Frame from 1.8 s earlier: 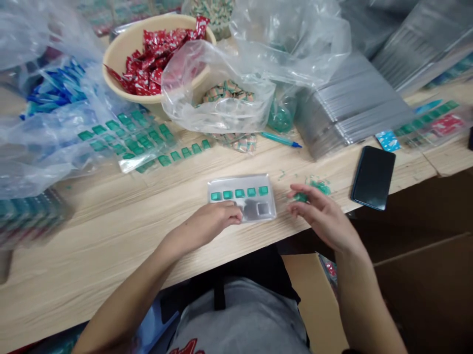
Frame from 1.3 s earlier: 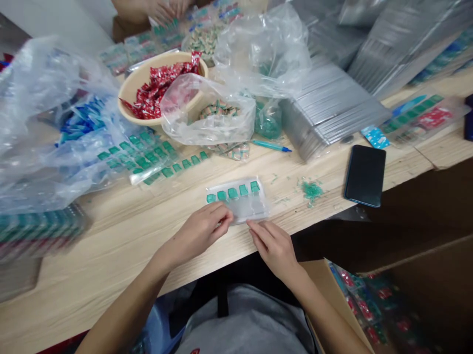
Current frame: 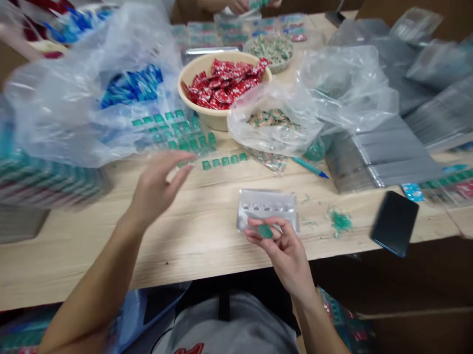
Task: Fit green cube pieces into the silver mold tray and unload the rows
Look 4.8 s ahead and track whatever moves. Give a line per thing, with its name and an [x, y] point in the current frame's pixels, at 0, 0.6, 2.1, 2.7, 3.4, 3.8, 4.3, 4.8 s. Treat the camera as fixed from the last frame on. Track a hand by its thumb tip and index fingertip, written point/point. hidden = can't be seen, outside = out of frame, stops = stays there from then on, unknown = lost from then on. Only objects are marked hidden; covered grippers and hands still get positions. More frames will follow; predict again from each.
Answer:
green cube piece: [265, 231] [274, 256] [299, 209] [286, 213] [291, 210] stops
green cube piece: hidden hidden hidden hidden hidden hidden [298, 177] [290, 221]
green cube piece: hidden hidden hidden hidden hidden hidden [316, 190] [310, 229]
left hand: [192, 167]/[196, 159] [263, 248]/[275, 245] [259, 244]/[261, 242] [260, 241]/[264, 238] [222, 243]/[235, 239] [222, 237]/[233, 232] [260, 204]/[263, 192] [282, 231]/[288, 212]
right hand: [264, 240]/[265, 227] [279, 262]/[269, 251] [299, 210]/[291, 208] [288, 215]/[284, 218] unknown

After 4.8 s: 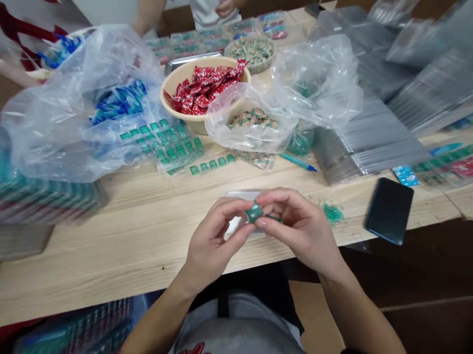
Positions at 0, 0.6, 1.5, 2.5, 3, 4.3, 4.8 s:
green cube piece: [253, 212] [264, 205] stops
green cube piece: [275, 219] [300, 224] [274, 238] [250, 252] [253, 207] stops
left hand: [253, 224]/[255, 205] [263, 207]/[268, 201] [265, 241]/[274, 232] [252, 255]/[249, 240] [228, 234]/[232, 227] [191, 228]/[199, 226] [229, 228]/[235, 211]
right hand: [253, 221]/[256, 202] [296, 225]/[291, 211] [270, 247]/[268, 215] [254, 263]/[249, 246] [251, 212]/[252, 207] [334, 56]/[304, 98] [239, 230]/[236, 208]

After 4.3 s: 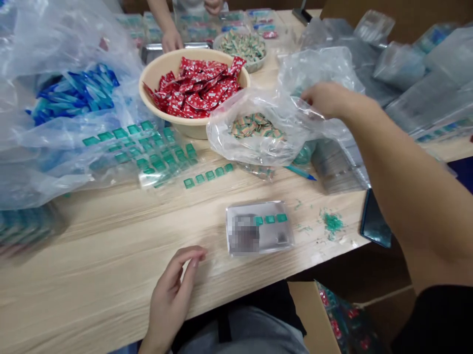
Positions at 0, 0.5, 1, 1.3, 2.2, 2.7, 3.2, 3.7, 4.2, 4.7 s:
green cube piece: hidden [259, 259] [239, 227] [246, 226] stops
green cube piece: hidden [270, 263] [294, 256] [288, 252] [262, 282] [268, 264] [235, 227] stops
left hand: [193, 259]/[203, 256] [252, 269]/[260, 251] [243, 234]/[242, 222] [251, 230]/[252, 220] [259, 282]/[254, 274] [245, 279]/[252, 273] [299, 291]/[306, 294] [253, 259]/[253, 265] [251, 254]/[247, 263] [255, 257]/[246, 267]
right hand: [351, 73]/[311, 110] [261, 267]/[259, 245] [290, 260]/[293, 252] [285, 258]/[286, 247] [262, 287]/[258, 272] [266, 263]/[265, 257] [236, 226]/[235, 226] [316, 261]/[310, 251] [281, 289]/[271, 288] [261, 267]/[247, 261]

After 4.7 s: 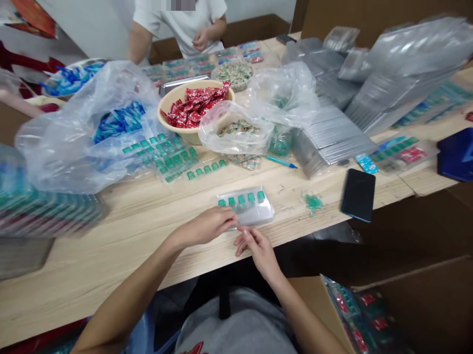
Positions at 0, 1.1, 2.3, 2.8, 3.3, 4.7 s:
clear plastic blister tray: [245, 207] [240, 207] [177, 164] stops
right hand: [243, 230]/[235, 231] [233, 232]/[226, 217] unknown

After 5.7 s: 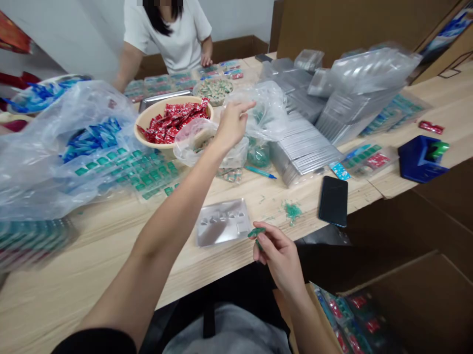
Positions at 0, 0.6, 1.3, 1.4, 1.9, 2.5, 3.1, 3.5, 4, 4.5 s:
green cube piece: [255, 233] [245, 231] [228, 234] [228, 235] [227, 237] [195, 239] [235, 209] [240, 209] [238, 213] [238, 213]
green cube piece: [259, 245] [256, 234] [247, 255] [246, 257] [247, 256] [285, 234] [273, 232] [270, 223] [248, 226] [235, 241]
left hand: [246, 116]/[253, 104] [240, 235]/[243, 231] [224, 238]/[222, 240] [223, 239]/[221, 239] [223, 242]/[227, 227] [198, 236]/[199, 233] [229, 211]/[241, 202] [243, 209]/[245, 208] [229, 224]/[236, 216] [228, 241]/[234, 239]
right hand: [259, 231]/[252, 224] [246, 235]/[243, 221] [235, 248]/[220, 239] [237, 247]/[224, 241] [240, 243]/[227, 240] [270, 224]/[269, 227] [267, 235]/[262, 224] [269, 225]/[268, 218] [249, 228]/[244, 218] [236, 241]/[233, 236]

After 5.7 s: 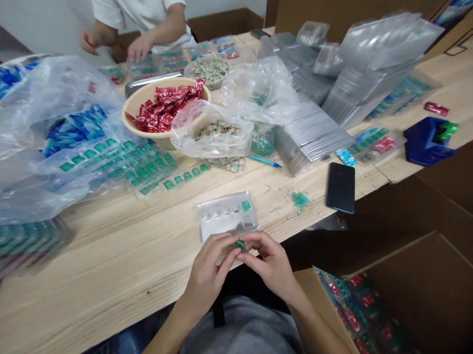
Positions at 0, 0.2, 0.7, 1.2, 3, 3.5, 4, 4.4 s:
green cube piece: [239, 246] [242, 242] [248, 243] [237, 251] [236, 205] stops
left hand: [235, 247]/[240, 239] [238, 248]/[244, 241] [242, 243]/[247, 238] [229, 243]/[231, 244] [193, 243]/[202, 234] [183, 238]/[192, 230] [186, 236]/[194, 232] [205, 205]/[207, 191]
right hand: [238, 255]/[236, 239] [243, 252]/[237, 239] [255, 247]/[243, 236] [237, 247]/[237, 244] unknown

